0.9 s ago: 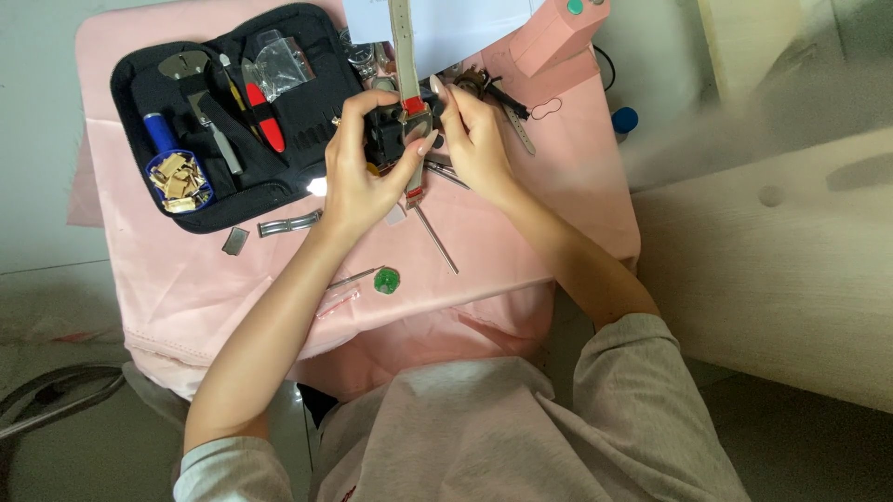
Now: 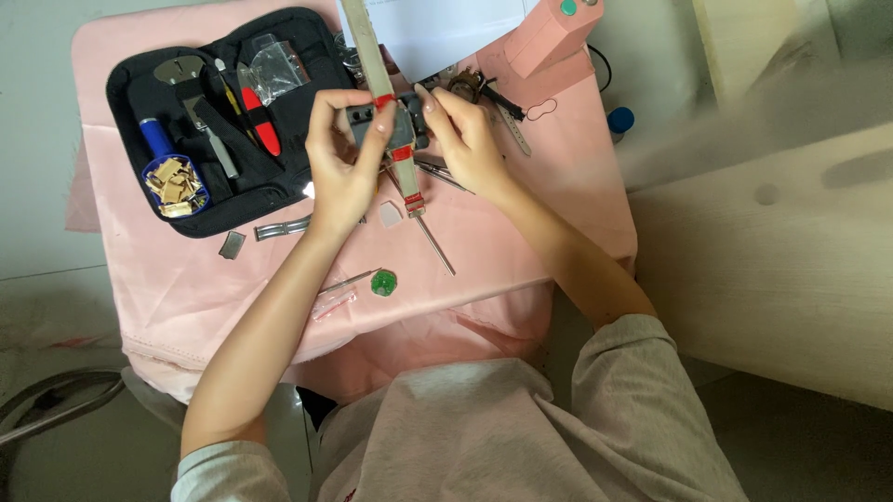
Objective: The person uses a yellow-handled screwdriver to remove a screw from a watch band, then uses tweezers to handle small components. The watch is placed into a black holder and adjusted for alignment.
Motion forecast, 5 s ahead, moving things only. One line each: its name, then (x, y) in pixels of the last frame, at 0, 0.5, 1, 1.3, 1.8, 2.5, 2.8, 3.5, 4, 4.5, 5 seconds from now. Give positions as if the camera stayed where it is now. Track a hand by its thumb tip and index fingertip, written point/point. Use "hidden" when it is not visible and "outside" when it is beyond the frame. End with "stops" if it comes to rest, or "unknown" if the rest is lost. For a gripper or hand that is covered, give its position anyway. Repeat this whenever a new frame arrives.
wristwatch with red strap: (395, 128) (405, 132) (285, 70) (199, 39) (231, 63) (167, 45) (133, 51) stops
black watch case holder: (389, 124) (394, 125) (294, 63) (236, 51) (245, 58) (178, 59) (155, 72) stops
left hand: (385, 111)/(369, 104) (409, 125)/(388, 87) (273, 72)/(219, 38) (196, 71)/(143, 51) (213, 60)/(187, 41) (141, 56)/(113, 32) (125, 74)/(84, 37) (105, 74)/(90, 35) (104, 75)/(98, 34) stops
right hand: (426, 99)/(441, 132) (429, 92)/(447, 129) (409, 132)/(394, 147) (390, 152)/(398, 147) (388, 158)/(398, 153) (386, 163)/(397, 155) stops

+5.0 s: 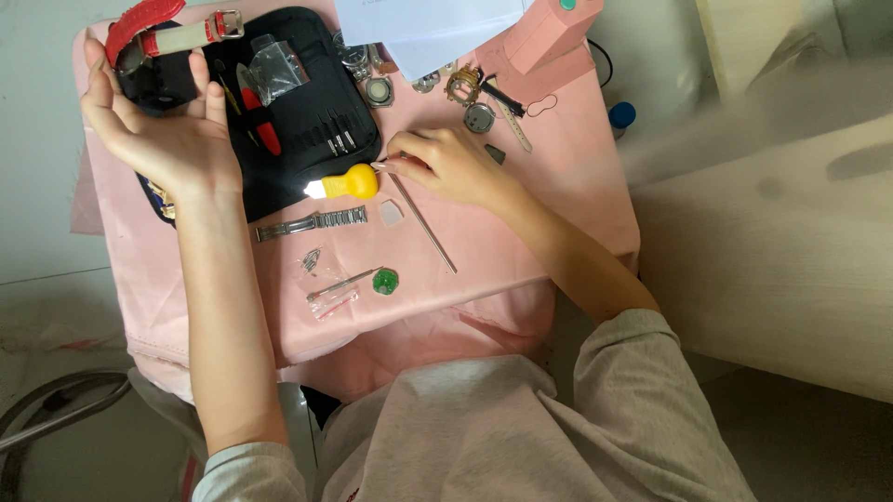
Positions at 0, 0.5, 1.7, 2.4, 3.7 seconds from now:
wristwatch with red strap: (134, 50) (135, 50) (133, 51) (172, 68) (362, 121)
black watch case holder: (156, 75) (157, 75) (156, 76) (193, 51) (375, 126)
left hand: (103, 76)/(101, 40) (101, 75)/(98, 39) (100, 76)/(102, 42) (147, 45)/outside (338, 90)/(371, 81)
right hand: (389, 166)/(394, 157) (389, 165)/(395, 158) (388, 166)/(395, 157) (387, 168)/(392, 158) (402, 140)/(408, 119)

